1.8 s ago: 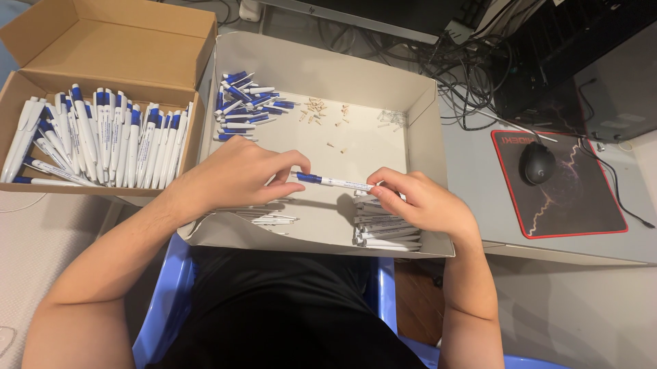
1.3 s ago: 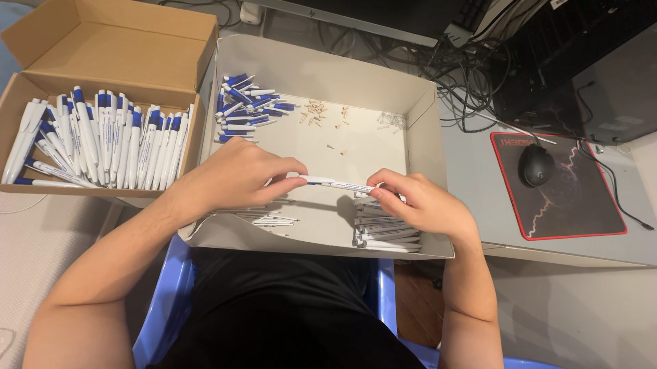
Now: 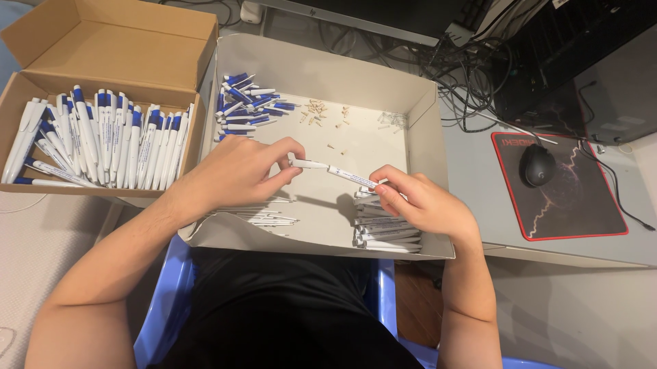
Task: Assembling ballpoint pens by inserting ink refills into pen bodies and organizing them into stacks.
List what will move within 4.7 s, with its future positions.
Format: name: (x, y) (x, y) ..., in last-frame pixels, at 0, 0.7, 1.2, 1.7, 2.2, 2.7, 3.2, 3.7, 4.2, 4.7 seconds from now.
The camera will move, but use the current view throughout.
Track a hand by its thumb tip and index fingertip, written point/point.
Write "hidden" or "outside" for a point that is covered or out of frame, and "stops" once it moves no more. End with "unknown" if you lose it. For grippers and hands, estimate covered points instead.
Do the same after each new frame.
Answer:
white pen barrel: (361, 180) (354, 192) (353, 195) (353, 197) (353, 198) (353, 199) (352, 201) (355, 195) (364, 173) (362, 178)
blue and white pen top: (306, 164) (299, 125) (318, 83) (317, 87) (318, 86) (321, 85) (256, 74) hidden hidden hidden
left hand: (292, 169)/(300, 160) (288, 132)/(293, 128) (302, 78)/(294, 83) (285, 76)/(301, 85) (291, 76)/(299, 87) (298, 78)/(298, 80) (225, 71)/(227, 74) (222, 76)/(229, 85) (314, 166)/(314, 153) (324, 172)/(317, 171)
right hand: (384, 189)/(370, 193) (381, 197)/(369, 201) (377, 199)/(372, 200) (376, 200)/(371, 202) (375, 201)/(370, 202) (376, 202)/(371, 202) (375, 202)/(370, 203) (378, 197)/(372, 197) (390, 181)/(385, 182) (387, 185)/(381, 185)

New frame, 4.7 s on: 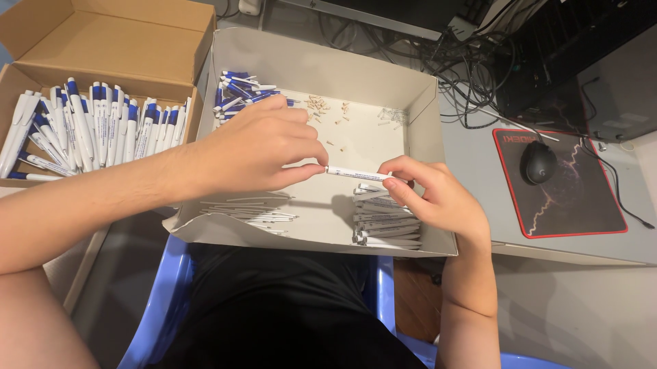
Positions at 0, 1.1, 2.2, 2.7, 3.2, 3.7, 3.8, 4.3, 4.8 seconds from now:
white pen barrel: (362, 175) (373, 178) (407, 177) (392, 192) (386, 221) (384, 229) (384, 229) hidden hidden
thin white ink refill: hidden (330, 173) (300, 156) (272, 185) (254, 210) stops
left hand: (324, 169)/(317, 168) (294, 165)/(278, 169) (253, 149)/(244, 159) (242, 171)/(225, 183) (216, 190)/(215, 188) (325, 222)/(327, 210) (325, 227)/(326, 218) (330, 226)/(326, 232) (353, 162)/(354, 166)
right hand: (388, 183)/(382, 183) (400, 185)/(392, 187) (434, 186)/(427, 189) (420, 194)/(413, 193) (409, 218)/(408, 220) (409, 230)/(408, 226) (411, 230)/(406, 223) (403, 227)/(398, 213) (398, 228)/(394, 214)

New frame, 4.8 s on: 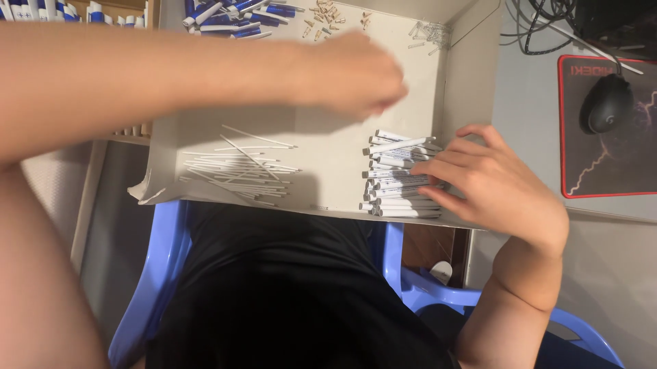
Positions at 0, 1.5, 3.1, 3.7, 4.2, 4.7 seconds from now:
white and blue ballpoint pen: hidden hidden hidden outside (272, 22) (334, 101)
left hand: (371, 99)/(372, 103) (103, 17)/(68, 21) unknown
right hand: (421, 189)/(418, 172) (416, 182)/(412, 174) (456, 26)/(453, 22) (436, 61)/(437, 68) (401, 35)/(414, 55) (370, 119)/(359, 113)

